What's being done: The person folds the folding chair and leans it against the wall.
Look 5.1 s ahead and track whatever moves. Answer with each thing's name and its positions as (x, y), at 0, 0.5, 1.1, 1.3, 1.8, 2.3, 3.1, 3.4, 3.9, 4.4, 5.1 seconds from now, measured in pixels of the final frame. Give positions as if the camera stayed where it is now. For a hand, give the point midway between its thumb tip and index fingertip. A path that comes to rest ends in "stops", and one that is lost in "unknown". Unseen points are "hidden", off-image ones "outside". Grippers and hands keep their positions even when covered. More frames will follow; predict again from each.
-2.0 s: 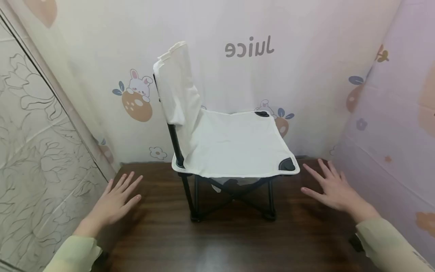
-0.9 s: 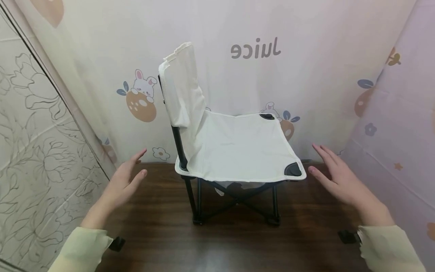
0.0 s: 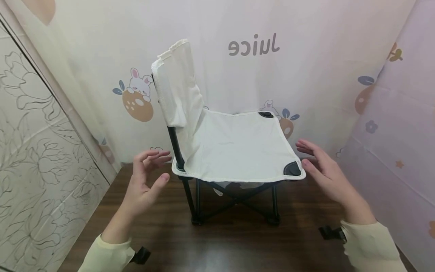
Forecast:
white folding chair with black frame: (226, 144) (226, 144) (226, 143) (226, 143) (226, 144) (222, 146) (215, 146) (215, 146) (212, 148) stops
left hand: (167, 164) (188, 170) (194, 168) (196, 169) (197, 172) (188, 172) (176, 170) (174, 169) (167, 168) (166, 167) (163, 167)
right hand: (308, 152) (302, 158) (299, 159) (298, 159) (298, 160) (293, 168) (282, 176) (286, 153) (283, 127) (273, 121) (272, 124)

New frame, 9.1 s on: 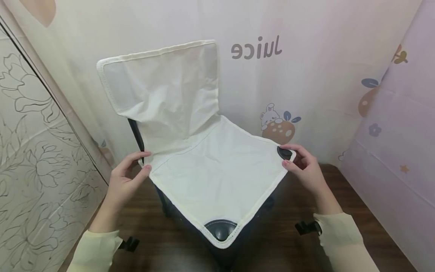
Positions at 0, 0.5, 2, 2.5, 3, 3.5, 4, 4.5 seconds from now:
white folding chair with black frame: (209, 158) (209, 158) (213, 156) (215, 154) (216, 155) (219, 153) (219, 152) (222, 150)
left hand: (154, 161) (154, 159) (162, 149) (164, 147) (168, 146) (171, 142) (172, 141) (177, 137)
right hand: (291, 155) (292, 158) (297, 169) (298, 170) (300, 173) stops

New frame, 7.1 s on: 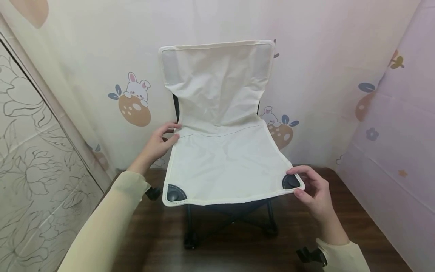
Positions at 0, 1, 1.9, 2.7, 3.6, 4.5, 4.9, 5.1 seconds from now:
white folding chair with black frame: (224, 147) (222, 147) (221, 147) (222, 147) (228, 146) (231, 142) stops
left hand: (185, 131) (168, 170) (180, 193) (181, 197) (179, 190) (185, 184) stops
right hand: (299, 180) (298, 180) (297, 179) (295, 184) (296, 190) (297, 183) stops

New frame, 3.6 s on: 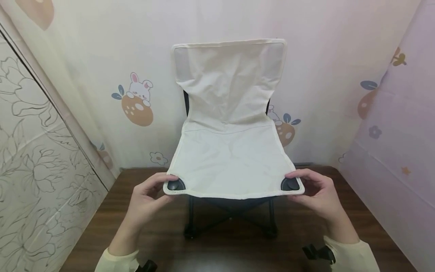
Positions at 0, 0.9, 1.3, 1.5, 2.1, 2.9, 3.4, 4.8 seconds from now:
left hand: (181, 189) (187, 182) (187, 183) (186, 183) (186, 183) (188, 184) (187, 185) (191, 182)
right hand: (298, 188) (299, 181) (299, 181) (299, 181) (299, 181) (299, 180) (302, 181) (301, 177)

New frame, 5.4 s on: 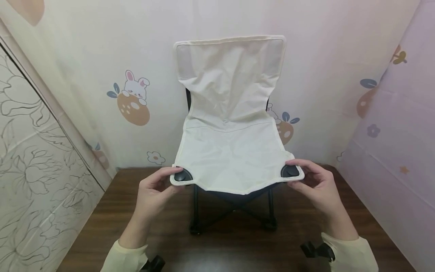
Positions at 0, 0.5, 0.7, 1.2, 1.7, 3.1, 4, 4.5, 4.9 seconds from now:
left hand: (188, 180) (189, 178) (189, 178) (189, 177) (189, 176) (191, 171) (192, 170) stops
right hand: (297, 174) (296, 173) (295, 171) (294, 171) (294, 170) (291, 165) (289, 163) stops

